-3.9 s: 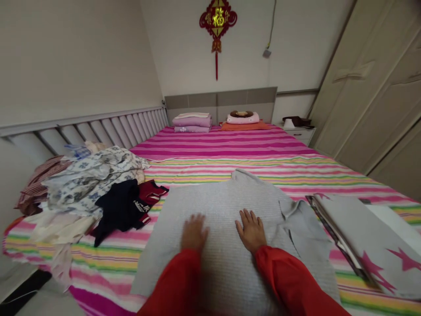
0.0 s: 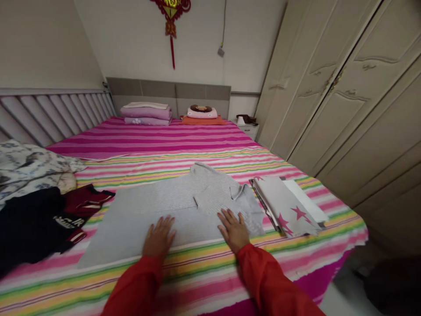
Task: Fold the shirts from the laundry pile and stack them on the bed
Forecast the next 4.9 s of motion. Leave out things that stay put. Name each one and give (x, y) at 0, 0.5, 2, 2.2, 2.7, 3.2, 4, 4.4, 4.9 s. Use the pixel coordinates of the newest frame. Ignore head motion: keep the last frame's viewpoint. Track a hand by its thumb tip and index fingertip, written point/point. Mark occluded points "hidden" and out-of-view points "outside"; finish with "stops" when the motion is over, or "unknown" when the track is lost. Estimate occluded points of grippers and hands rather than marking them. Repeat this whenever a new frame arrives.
light gray ribbed shirt: (187, 215) (187, 215) (187, 215) (187, 215) (187, 215) (177, 214) (191, 229) (193, 228) (196, 225)
left hand: (170, 230)/(173, 218) (93, 267)/(89, 248) (169, 237)/(175, 222) (173, 228)/(175, 215) (172, 231)/(175, 218) (173, 233)/(175, 217) (175, 230)/(175, 217) (160, 212)/(153, 208) (118, 199)/(121, 200)
right hand: (221, 225)/(217, 214) (241, 232)/(236, 216) (200, 235)/(197, 217) (194, 236)/(191, 217) (203, 182)/(202, 175) (199, 172)/(202, 164) (217, 216)/(217, 215) (222, 221)/(219, 214) (223, 220)/(222, 214)

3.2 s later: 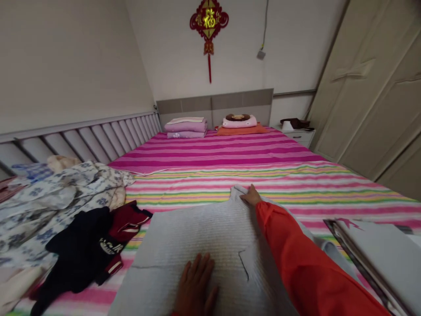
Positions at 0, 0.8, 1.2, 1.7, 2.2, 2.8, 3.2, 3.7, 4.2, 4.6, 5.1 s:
light gray ribbed shirt: (216, 259) outside (245, 310) (249, 306) (248, 313) (231, 302) (228, 304) (227, 305) outside stops
left hand: (210, 284)/(213, 262) (213, 282)/(213, 259) (196, 249)/(187, 239) (154, 222)/(157, 222) (140, 259)/(133, 247) (185, 249)/(180, 235) (186, 249)/(182, 235) (187, 249)/(182, 236) (187, 251)/(183, 235) (186, 254)/(183, 238) (237, 248)/(232, 231)
right hand: (240, 195)/(243, 185) (281, 287)/(279, 284) (286, 290)/(280, 275) (289, 290)/(286, 278) (294, 290)/(292, 279) (313, 314)/(305, 303) (297, 232)/(305, 234) (304, 238)/(303, 226) (281, 240)/(282, 227) (250, 263)/(256, 242) (254, 286)/(256, 260)

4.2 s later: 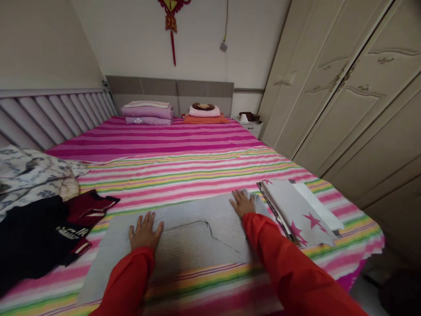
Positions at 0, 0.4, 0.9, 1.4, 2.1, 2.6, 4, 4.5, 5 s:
light gray ribbed shirt: (189, 236) (189, 236) (189, 236) (189, 236) (189, 236) (189, 236) hidden (231, 239) (235, 233)
left hand: (158, 224)/(153, 214) (158, 226)/(153, 216) (199, 210)/(196, 201) (144, 220)/(138, 213) (159, 227)/(156, 217) (146, 230)/(143, 220) unknown
right hand: (230, 200)/(231, 193) (209, 218)/(214, 205) (211, 233)/(214, 217) (211, 233)/(214, 218) (211, 232)/(214, 217) (209, 230)/(212, 216) (232, 253)/(231, 235) stops

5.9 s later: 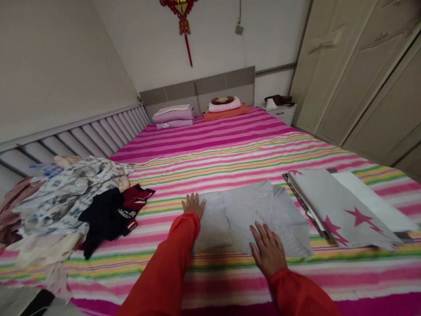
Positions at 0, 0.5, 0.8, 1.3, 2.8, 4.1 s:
light gray ribbed shirt: (249, 219) (249, 219) (249, 219) (241, 221) (212, 225) (212, 221)
left hand: (204, 200)/(198, 194) (238, 213)/(235, 203) (232, 229)/(231, 213) (250, 232)/(246, 215) (204, 212)/(207, 216) (197, 196)/(194, 198)
right hand: (255, 242)/(250, 225) (254, 241)/(250, 224) (253, 242)/(249, 226) (293, 218)/(300, 213) (199, 242)/(200, 216) (224, 233)/(222, 216)

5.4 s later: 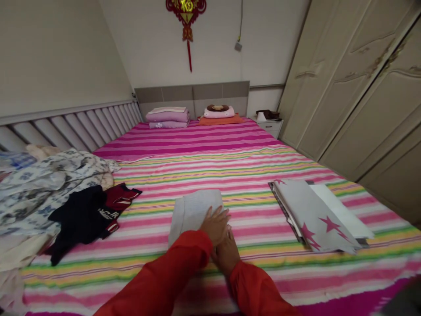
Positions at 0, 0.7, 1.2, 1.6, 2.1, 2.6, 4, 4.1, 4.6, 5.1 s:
light gray ribbed shirt: (197, 219) (197, 219) (197, 219) (197, 219) (198, 228) (188, 230) (205, 222) stops
left hand: (225, 224)/(228, 215) (221, 196)/(219, 190) unknown
right hand: (208, 244)/(207, 227) (214, 259)/(210, 238) (211, 223)/(206, 213) (206, 205)/(203, 197) (217, 214)/(214, 212) (203, 243)/(191, 218) (210, 233)/(206, 218) (210, 232)/(207, 218) (207, 226)/(205, 214) (209, 208)/(209, 199)

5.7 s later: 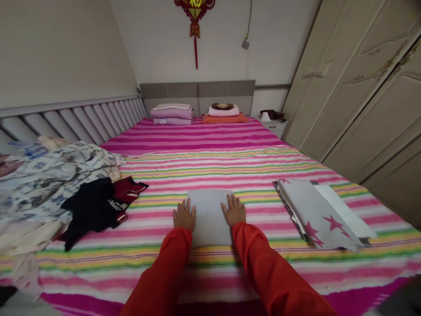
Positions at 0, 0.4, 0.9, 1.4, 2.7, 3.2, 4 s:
light gray ribbed shirt: (210, 217) (211, 217) (211, 219) (224, 244) (329, 210) (330, 208) (331, 205)
left hand: (193, 207)/(188, 199) (186, 223)/(179, 213) (197, 223)/(195, 222) (217, 272)/(213, 254) (218, 222)/(218, 216) stops
right hand: (222, 203)/(227, 195) (234, 227)/(240, 215) (228, 235)/(220, 240) (240, 244)/(235, 240) (346, 201)/(333, 202) unknown

